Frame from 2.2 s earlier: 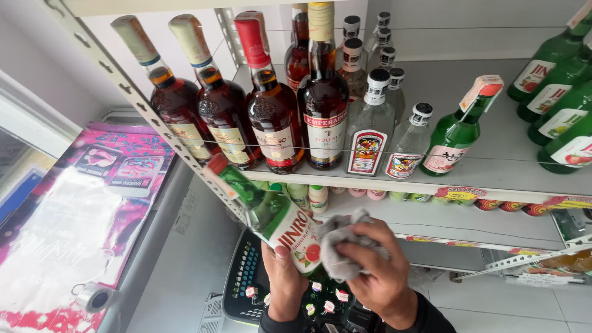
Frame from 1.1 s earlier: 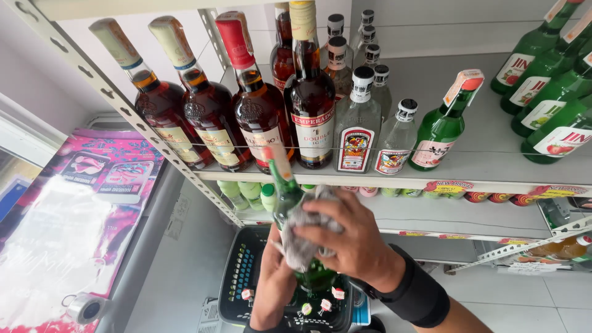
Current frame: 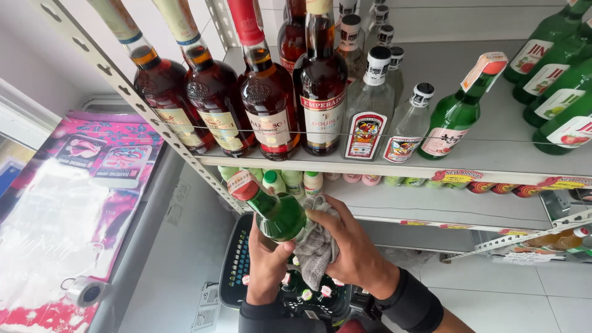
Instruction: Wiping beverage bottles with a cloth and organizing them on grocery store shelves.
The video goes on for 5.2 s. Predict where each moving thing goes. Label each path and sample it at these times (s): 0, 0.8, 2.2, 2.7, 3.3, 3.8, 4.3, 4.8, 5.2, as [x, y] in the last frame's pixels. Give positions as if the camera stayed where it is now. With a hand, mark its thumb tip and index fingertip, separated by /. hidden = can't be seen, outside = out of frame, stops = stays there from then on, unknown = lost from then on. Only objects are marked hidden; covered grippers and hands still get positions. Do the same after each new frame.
green Jinro grapefruit soju bottle with orange-red cap: [279, 216] [286, 227] outside outside outside outside outside outside [583, 152]
gray cloth: [316, 245] [309, 269] [342, 243] [342, 243] [342, 243] [342, 243] [342, 243] [342, 243] hidden
green Jinro strawberry soju bottle with red cap: [569, 128] [569, 128] [569, 128] [569, 128] outside outside outside outside outside
left hand: [290, 244]/[272, 195] [300, 246]/[276, 212] outside outside outside outside outside outside outside/[580, 113]
right hand: [307, 258]/[311, 210] [320, 266]/[312, 233] outside outside outside [567, 91]/[584, 72] [585, 96]/[591, 56] [548, 81]/[551, 74] [522, 82]/[518, 70]

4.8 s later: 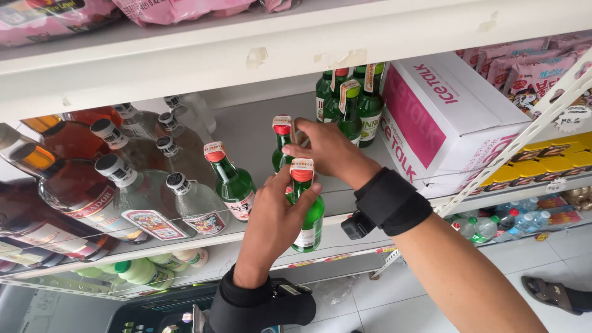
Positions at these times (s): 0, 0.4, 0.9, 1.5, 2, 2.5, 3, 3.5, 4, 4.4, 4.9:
green Jinro grapefruit soju bottle with orange-red cap: [306, 213] [302, 216] [347, 189] [358, 133] [359, 139] [345, 143] [323, 157] [304, 161] [335, 155] [394, 138] [390, 140]
green Jinro strawberry soju bottle with red cap: [283, 153] [268, 154] [275, 155] stops
green Jinro grape soju bottle with green cap: [348, 116] [348, 116] [348, 116] [371, 117] [379, 126] [378, 149] [345, 167] [317, 130] stops
green Jinro grape soju bottle with green cap: [369, 111] [369, 111] [369, 111] [369, 111] [369, 111] [369, 111] [369, 111] [344, 147] [344, 106] stops
left hand: [317, 188]/[305, 174] [309, 188]/[298, 180] [359, 154]/[344, 141] [370, 85]/[351, 80] [374, 106]/[360, 99] [362, 115]/[349, 106] [343, 116]/[323, 112] [319, 120]/[302, 116] [363, 109]/[344, 102] [419, 99]/[405, 87] [395, 112]/[393, 99]
right hand: [284, 151]/[295, 140] [270, 152]/[273, 140] [362, 102]/[367, 99] [361, 90]/[367, 69] [382, 86]/[381, 77] [382, 114]/[382, 104] [342, 129]/[339, 117] [318, 124]/[309, 118] [364, 89]/[351, 78] [427, 63]/[414, 59] [393, 99]/[403, 82]

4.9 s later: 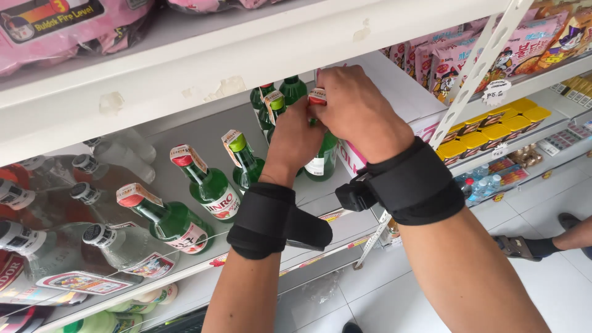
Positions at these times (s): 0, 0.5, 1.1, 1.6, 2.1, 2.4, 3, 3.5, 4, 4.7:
green Jinro grapefruit soju bottle with orange-red cap: [323, 148] [324, 154] [322, 144] [315, 135] [308, 126] [315, 127] [308, 124] [307, 124] [297, 92] [297, 92]
green Jinro grape soju bottle with green cap: [247, 168] [247, 168] [247, 168] [247, 168] [247, 168] [247, 168] [247, 168] [247, 168] [252, 178] [258, 190]
green Jinro grape soju bottle with green cap: [277, 118] [277, 118] [277, 118] [297, 156] hidden hidden hidden [297, 152] [286, 157] [289, 166]
left hand: [322, 119]/[319, 105] [314, 106]/[311, 107] [314, 111]/[306, 102] [282, 107]/[273, 79] [287, 104]/[282, 86] [296, 76]/[292, 64] [296, 83]/[290, 68] [295, 85]/[292, 72] [272, 88]/[269, 64] [251, 133]/[248, 127]
right hand: [316, 107]/[322, 89] [318, 100]/[332, 87] [315, 92]/[314, 75] [308, 92]/[310, 62] [292, 88]/[288, 62] [300, 100]/[296, 76] [304, 85]/[300, 58] [302, 82]/[296, 52] [288, 89]/[281, 76] [265, 136]/[264, 131]

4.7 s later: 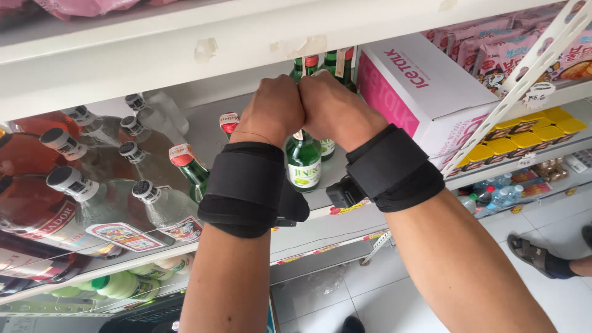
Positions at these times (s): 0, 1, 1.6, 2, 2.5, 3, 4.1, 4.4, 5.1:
green Jinro grape soju bottle with green cap: [303, 159] [332, 132] [330, 129] [331, 129] [332, 129] [332, 130] hidden hidden hidden
green Jinro grape soju bottle with green cap: [326, 144] [355, 133] [350, 121] [349, 121] [349, 119] [349, 119] [344, 115] stops
left hand: [293, 107]/[289, 101] [331, 78]/[329, 63] [323, 82]/[318, 51] [327, 79]/[325, 48] [324, 82]/[321, 59] [323, 82]/[321, 60] [323, 77]/[320, 60] [326, 77]/[321, 58] [324, 74]/[319, 54]
right hand: [306, 111]/[306, 106] [359, 92]/[354, 81] [355, 78]/[350, 62] [355, 73]/[353, 55] [354, 75]/[353, 65] [354, 74]/[354, 62] [352, 71]/[346, 43] [353, 72]/[347, 39] [344, 65]/[349, 41]

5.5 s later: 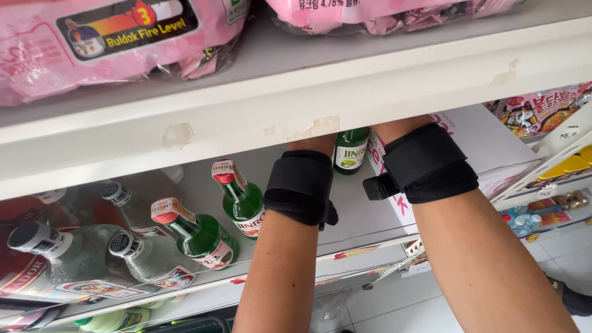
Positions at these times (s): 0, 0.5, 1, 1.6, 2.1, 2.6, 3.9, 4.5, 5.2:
left hand: [305, 130]/[302, 113] [329, 104]/[325, 83] [344, 114]/[341, 92] [273, 299]/[273, 285] outside outside outside outside outside
right hand: [360, 88]/[370, 68] [358, 89]/[367, 72] [351, 103]/[344, 76] [274, 300]/[276, 283] outside outside outside outside outside

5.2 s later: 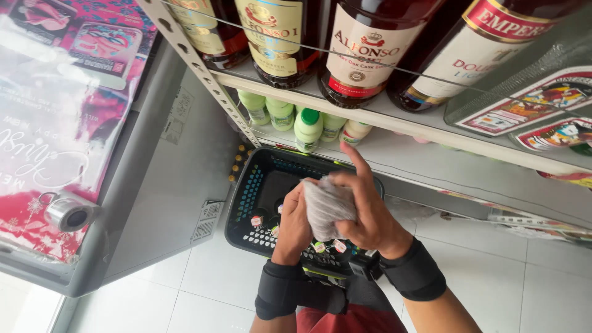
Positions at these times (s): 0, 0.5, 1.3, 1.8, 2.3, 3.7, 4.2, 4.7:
gray cloth: [327, 205] [310, 182] [320, 192] [324, 178] hidden [434, 241] [496, 247] [470, 279]
green Jinro grape soju bottle with green cap: hidden hidden [298, 194] [300, 194] [343, 221] [362, 243] [365, 246] [373, 267]
left hand: [308, 187]/[322, 189] [297, 178]/[295, 167] [300, 193]/[299, 192] [310, 191]/[297, 185] [357, 211]/[337, 204] [367, 256]/[356, 191] [386, 274]/[363, 208] [365, 246]/[363, 199]
right hand: [337, 217]/[334, 180] [298, 210]/[314, 162] [322, 201]/[329, 181] [324, 190]/[327, 166] [334, 219]/[341, 195] [380, 230]/[417, 180] [395, 219]/[474, 177] [393, 274]/[420, 219]

